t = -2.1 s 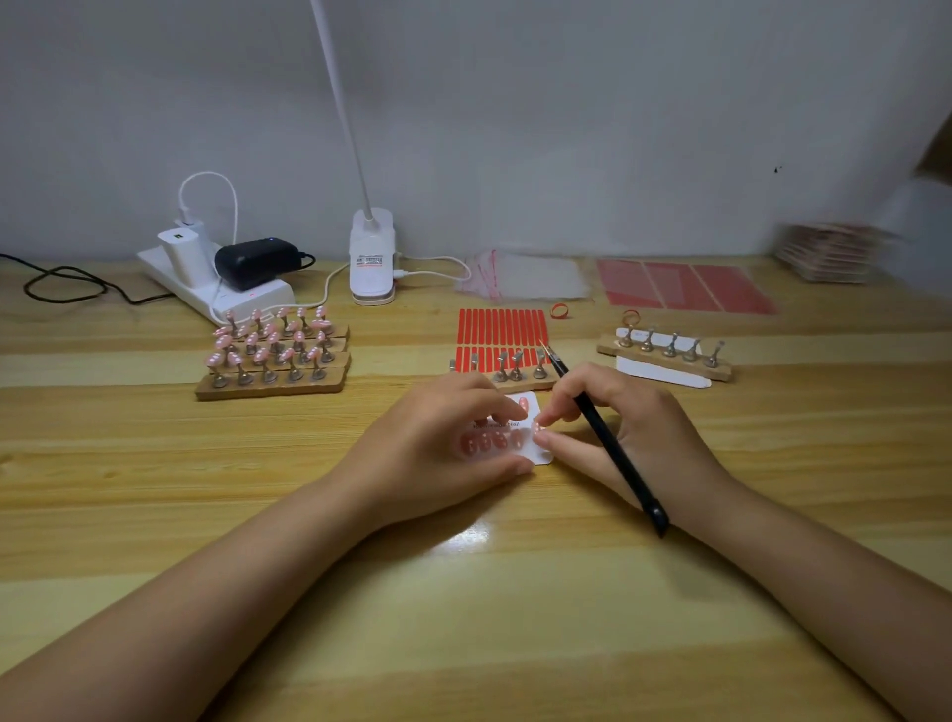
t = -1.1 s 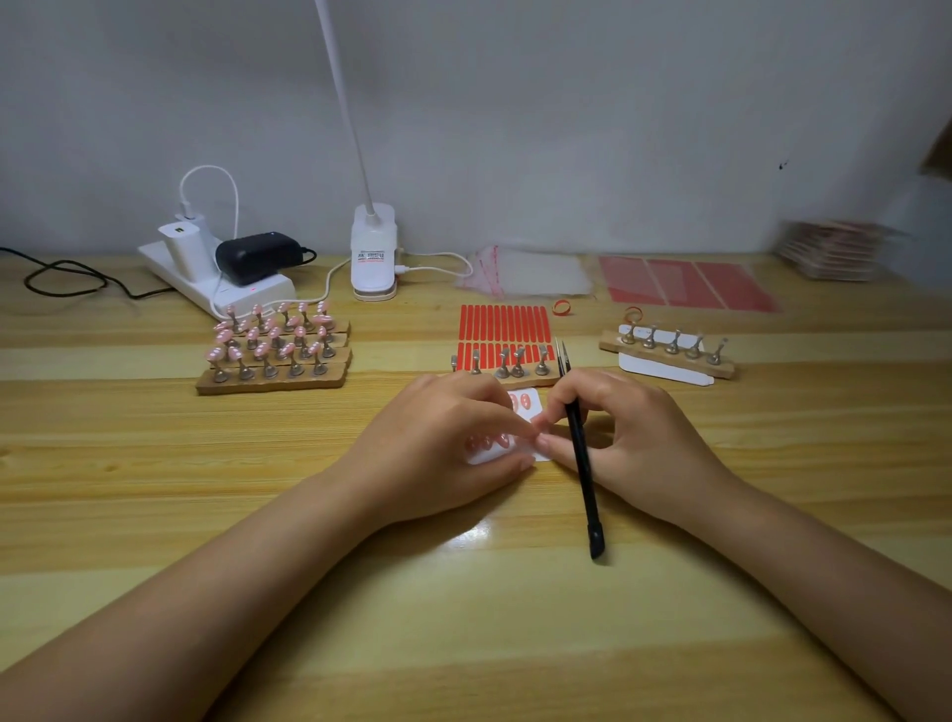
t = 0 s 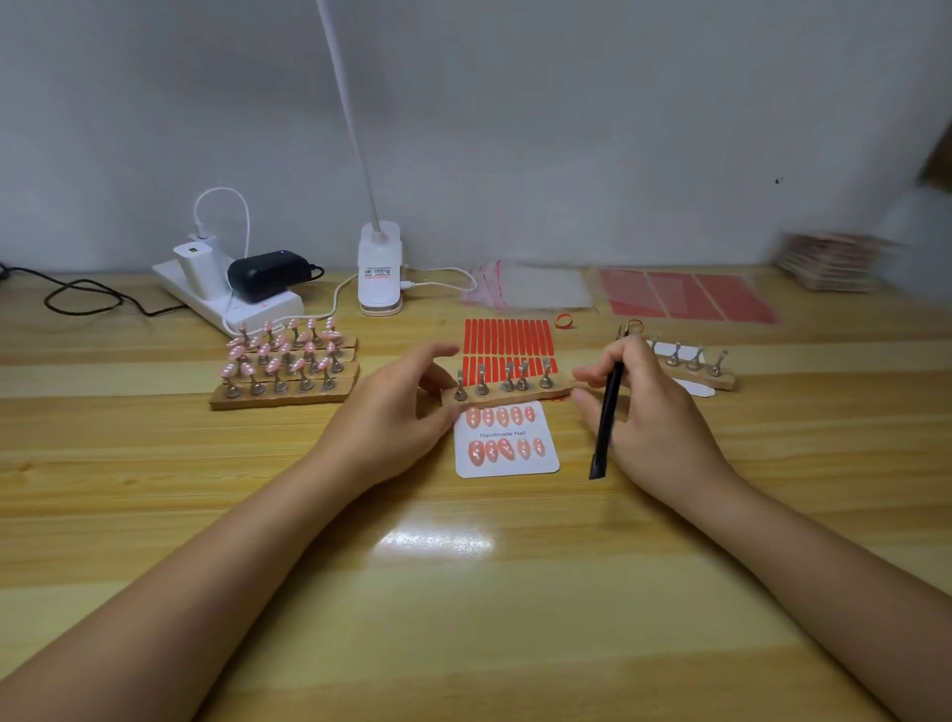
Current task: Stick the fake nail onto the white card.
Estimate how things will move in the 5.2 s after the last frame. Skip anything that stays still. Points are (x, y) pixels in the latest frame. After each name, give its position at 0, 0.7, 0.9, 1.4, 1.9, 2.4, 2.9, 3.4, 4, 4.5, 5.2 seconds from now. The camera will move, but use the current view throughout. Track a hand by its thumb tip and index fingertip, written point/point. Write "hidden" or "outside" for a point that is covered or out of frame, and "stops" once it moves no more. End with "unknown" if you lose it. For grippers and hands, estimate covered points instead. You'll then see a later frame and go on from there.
white card with pink fake nails: (504, 438) (504, 438) (504, 438) (506, 439) (517, 443) (530, 385) (525, 397) (526, 405) (527, 404) (521, 397) (521, 392)
black tweezers: (608, 409) (625, 412) (672, 391) (691, 371) (596, 421) (645, 397) (703, 378) (644, 396) (642, 401) (646, 396) (637, 399)
wooden nail stand with bare metal pegs: (509, 392) (547, 392) (610, 374) (637, 363) (645, 365) stops
pink fake nail: (538, 447) (538, 447) (538, 447) (541, 447) (553, 462) (542, 418) (532, 435) (533, 444) (532, 443) (531, 433) (531, 428)
pink fake nail: (506, 450) (506, 450) (506, 450) (508, 451) (518, 460) (517, 392) (509, 408) (513, 417) (512, 415) (513, 396) (506, 403)
left hand: (464, 401)/(465, 340) (480, 394)/(485, 339) (484, 403)/(485, 345) (518, 483)/(516, 370) (518, 485)/(531, 362) (502, 389)/(476, 312) (501, 402)/(512, 358) (499, 411)/(517, 358) (502, 412)/(518, 366) (500, 407)/(513, 365) (499, 407)/(510, 368)
right hand: (568, 392)/(596, 383) (578, 414)/(608, 386) (633, 392)/(659, 363) (653, 370)/(695, 345) (552, 391)/(567, 395) (582, 383)/(614, 372) (648, 311)/(566, 341) (574, 378)/(604, 392) (565, 379)/(592, 382) (577, 368)/(604, 372) (571, 375)/(589, 377)

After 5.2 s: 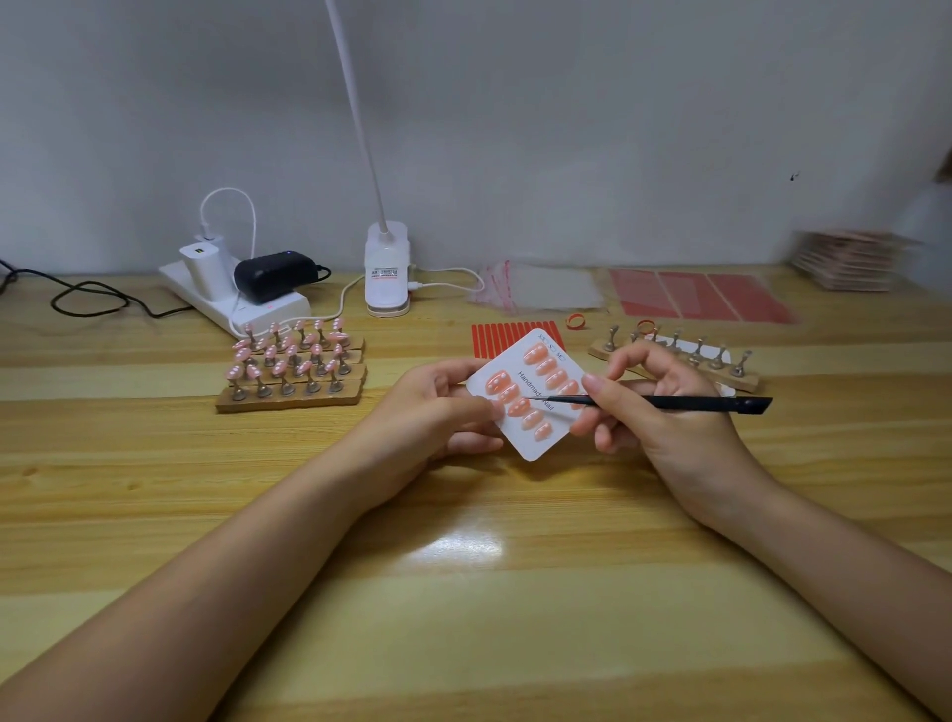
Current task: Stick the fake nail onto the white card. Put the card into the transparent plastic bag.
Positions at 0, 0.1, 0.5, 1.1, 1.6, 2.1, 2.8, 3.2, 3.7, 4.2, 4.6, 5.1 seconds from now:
white card with pink fake nails: (533, 395) (532, 394) (531, 395) (504, 365) (515, 360) (537, 391) (537, 390) (539, 404) (541, 403) (543, 399) (543, 403) (535, 409)
black tweezers: (654, 402) (654, 401) (693, 396) (610, 428) stops
transparent plastic bag: hidden hidden hidden hidden hidden hidden hidden hidden hidden hidden (557, 288) (541, 305)
sheet of red sticker strips: (510, 341) (510, 341) (510, 341) (510, 341) (510, 341) (510, 341) (510, 341) (510, 341) (510, 341) (510, 341) (510, 341) (518, 383)
pink fake nail: (543, 432) (542, 431) (537, 435) (525, 402) (546, 391) hidden hidden (557, 426) hidden hidden hidden hidden
pink fake nail: (518, 406) (519, 406) hidden hidden hidden hidden (538, 415) (539, 423) (542, 415) (550, 410) (547, 414) (544, 421)
left hand: (511, 410)/(522, 370) (524, 408)/(527, 369) (526, 410)/(519, 376) (507, 379)/(493, 355) (525, 383)/(526, 362) (545, 412)/(563, 401) (538, 388)/(554, 409) (460, 331)/(481, 361) (511, 302)/(517, 288) (541, 303)/(520, 303) (547, 288)/(535, 269) (540, 297)/(533, 274)
right hand: (587, 378)/(605, 380) (587, 378)/(605, 378) (624, 345)/(640, 360) (608, 401)/(579, 389) (580, 362)/(561, 393) (546, 411)/(574, 435) (558, 413)/(556, 429) (546, 419)/(563, 430) (553, 402)/(584, 427) (571, 378)/(574, 401) (568, 391)/(582, 406) (563, 395)/(580, 410)

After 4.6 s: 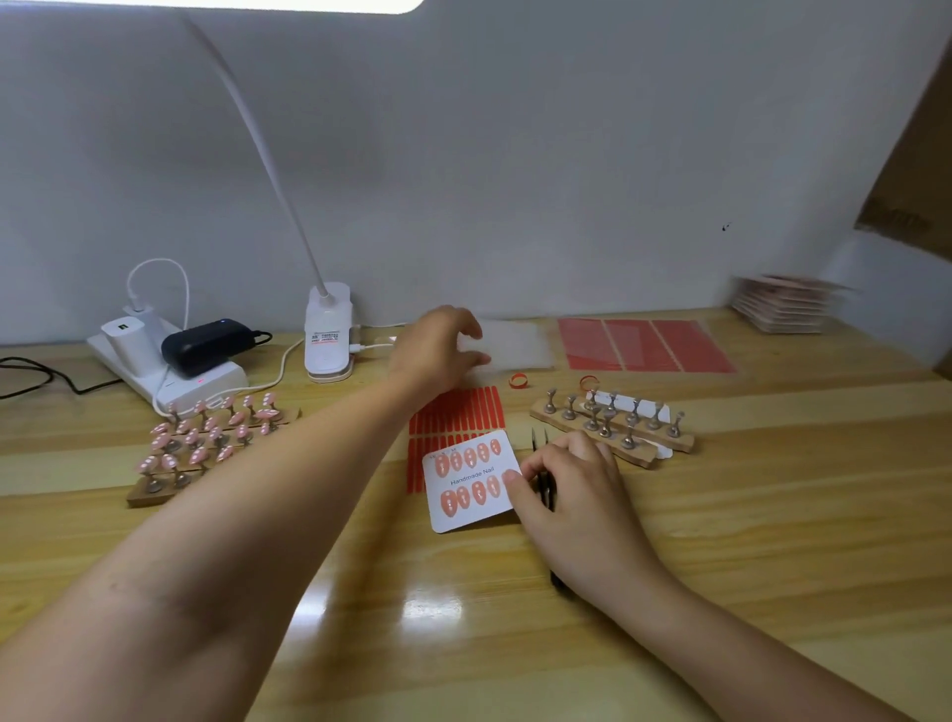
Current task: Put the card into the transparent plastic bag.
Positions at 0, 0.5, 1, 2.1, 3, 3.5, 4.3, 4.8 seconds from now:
white card with pink fake nails: (474, 481) (466, 488) (466, 489) (451, 516) (451, 516) (454, 504) (470, 397) (460, 458)
transparent plastic bag: (498, 347) (485, 362) (489, 357) (436, 477) (444, 457) (368, 502) (361, 545) (368, 586)
sheet of red sticker strips: (457, 427) (440, 470) (432, 479) stops
left hand: (488, 348)/(476, 327) (483, 356)/(477, 330) (491, 327)/(484, 329) (424, 430)/(431, 446) (430, 463)/(443, 460) (388, 485)/(410, 469) (388, 513)/(418, 478) (404, 521)/(432, 485)
right hand: (499, 467)/(514, 482) (494, 472)/(512, 488) (493, 476)/(511, 489) (402, 587)/(457, 462) (476, 471)/(456, 473) (433, 540)/(455, 491) (514, 338)/(519, 402) (475, 389)/(493, 441)

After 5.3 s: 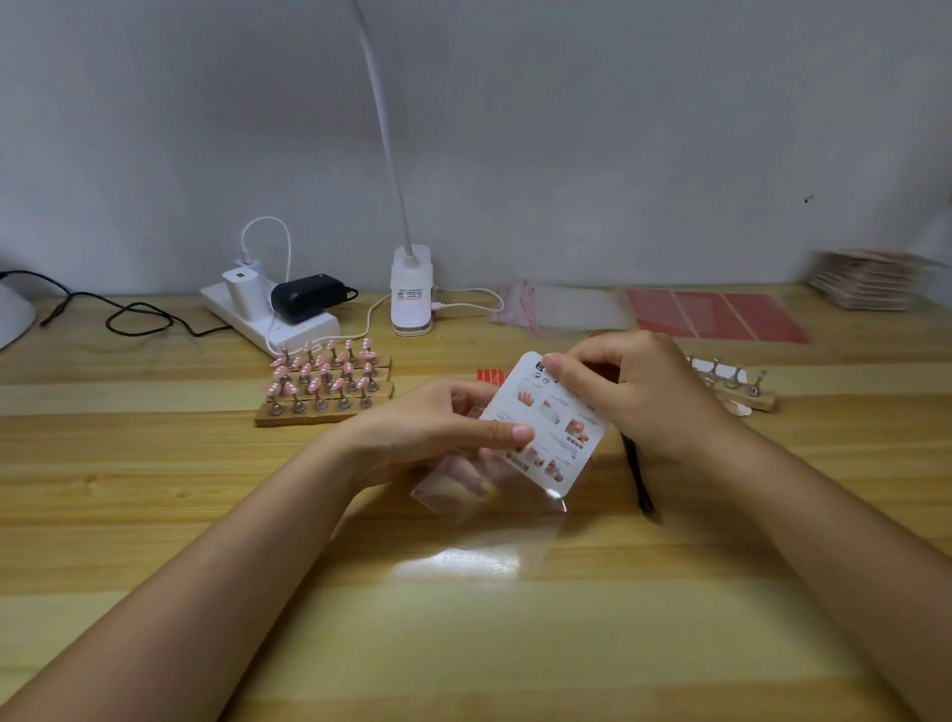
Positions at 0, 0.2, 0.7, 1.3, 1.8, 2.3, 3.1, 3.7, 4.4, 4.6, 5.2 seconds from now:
white card with pink fake nails: (541, 424) (534, 438) (509, 451) (531, 473) (565, 488) (568, 497) (553, 499) (551, 467) (552, 468) (550, 469) (549, 455)
transparent plastic bag: (491, 506) (501, 490) (504, 454) (531, 461) (564, 476) (568, 488) (553, 491) (552, 465) (551, 464) (550, 465) (548, 448)
thin adhesive liner strip: hidden hidden hidden hidden hidden hidden (557, 404) (662, 293) (631, 304) hidden hidden
left hand: (529, 440)/(545, 424) (538, 429)/(549, 423) (530, 402)/(538, 399) (522, 386)/(534, 399) (527, 413)/(537, 418) (531, 426)/(548, 421) (528, 421)/(546, 413) (510, 401)/(525, 398) (510, 398)/(526, 396) (512, 398)/(527, 396) (501, 391)/(519, 384)
right hand: (543, 353)/(544, 391) (531, 367)/(532, 382) (523, 401)/(518, 373) (542, 421)/(541, 400) (538, 411)/(531, 400) (516, 406)/(510, 402) (561, 364)/(553, 379) (682, 254)/(674, 261) (640, 294)/(654, 328) (646, 284)/(653, 302) (573, 371)/(563, 381)

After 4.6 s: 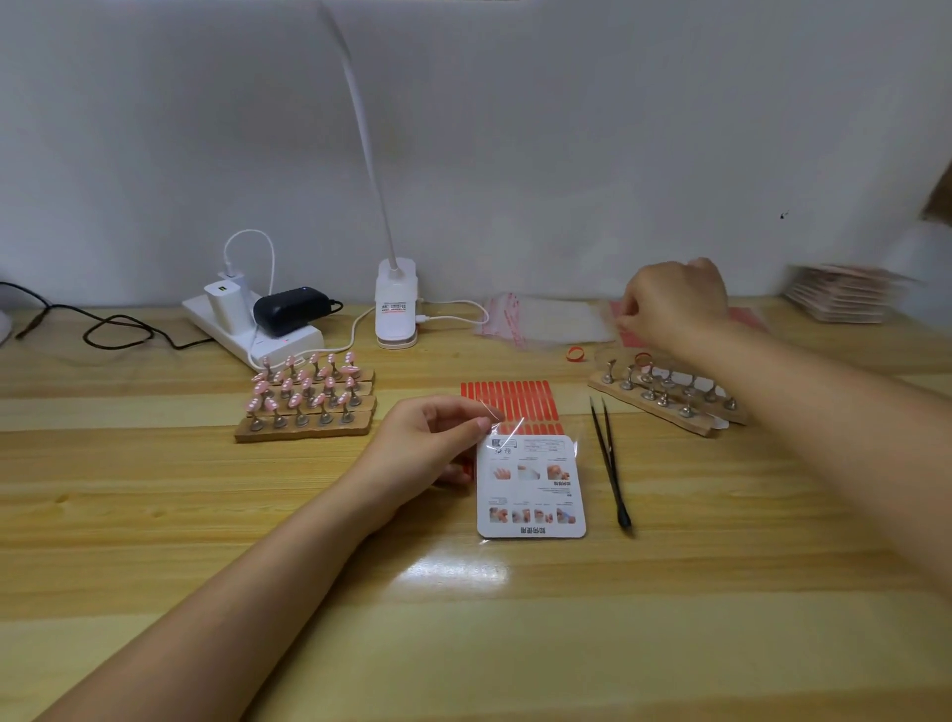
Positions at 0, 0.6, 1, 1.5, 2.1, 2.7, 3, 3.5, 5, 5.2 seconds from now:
white card with pink fake nails: (530, 485) (528, 472) (527, 477) (520, 479) (516, 492) (527, 498) (529, 499) (525, 487) (514, 442) (523, 443)
transparent plastic bag: (530, 481) (528, 464) (527, 470) (520, 473) (516, 492) (527, 498) (529, 499) (525, 487) (517, 442) (526, 443)
left hand: (492, 414)/(507, 412) (481, 407)/(499, 400) (487, 421)/(501, 396) (478, 429)/(492, 401) (463, 448)/(490, 446) (468, 482)/(484, 476) (473, 485)/(481, 481) (476, 462)/(466, 467) (494, 443)/(524, 414) (504, 443)/(532, 410)
right hand: (627, 299)/(633, 316) (552, 387)/(543, 396) (558, 412)/(561, 416) (552, 427)/(551, 416) (564, 449)/(543, 451) (557, 462)/(541, 469) (563, 460)/(553, 474) (525, 452)/(557, 454) (522, 426)/(524, 404) (514, 435)/(527, 399)

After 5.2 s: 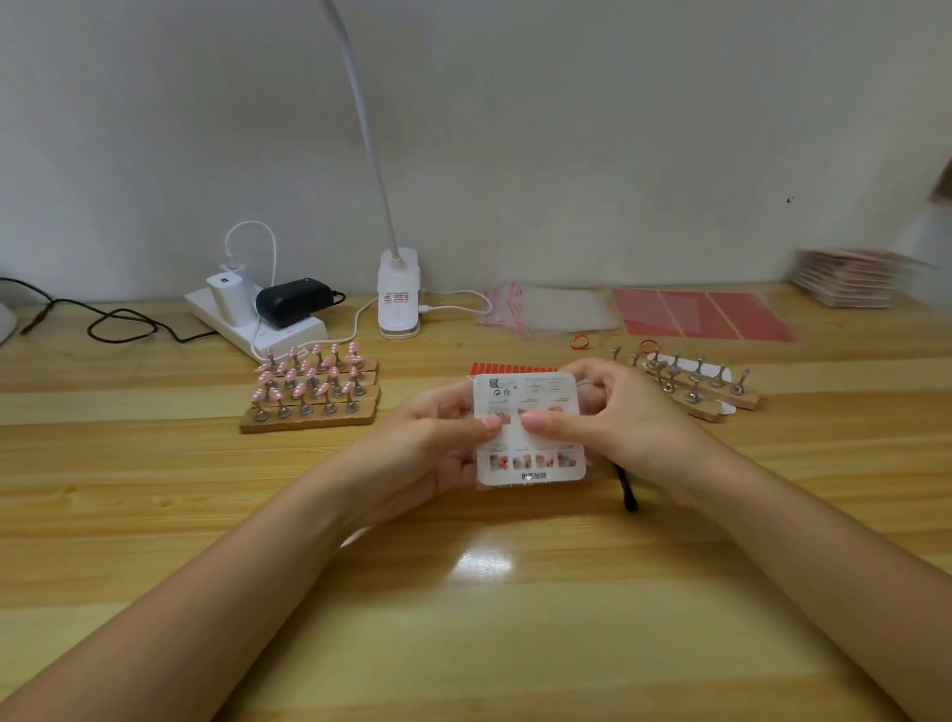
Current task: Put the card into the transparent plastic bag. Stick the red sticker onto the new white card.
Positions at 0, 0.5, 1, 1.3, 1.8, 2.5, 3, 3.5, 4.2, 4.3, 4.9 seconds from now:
white card with pink fake nails: (528, 429) (507, 425) (514, 432) (508, 439) (515, 445) (655, 287) (792, 336) (774, 342) (787, 339) stops
wooden nail stand with bare metal pegs: (665, 390) (665, 390) (665, 390) (665, 390) (665, 390) (665, 390) (665, 390) (665, 390) (657, 385) (656, 385) (890, 402)
wooden nail stand with bare metal pegs: (698, 384) (698, 384) (698, 384) (698, 384) (698, 384) (698, 384) (698, 384) (698, 384) (683, 373) (683, 373) (950, 434)
transparent plastic bag: (531, 429) (513, 427) (521, 432) (514, 439) (520, 445) (654, 292) (792, 336) (774, 342) (787, 339) stops
left hand: (509, 428)/(537, 395) (473, 433)/(514, 412) (481, 439)/(529, 408) (474, 437)/(523, 411) (511, 436)/(527, 411) (499, 442)/(528, 426) (505, 449)/(530, 434) stops
right hand: (520, 420)/(532, 385) (559, 425)/(524, 391) (539, 425)/(522, 407) (550, 434)/(523, 411) (524, 420)/(524, 407) (669, 313)/(675, 300) (837, 345)/(833, 344) (821, 365)/(806, 338) (656, 399)/(665, 379) (655, 400)/(671, 393) (857, 404)/(914, 429)

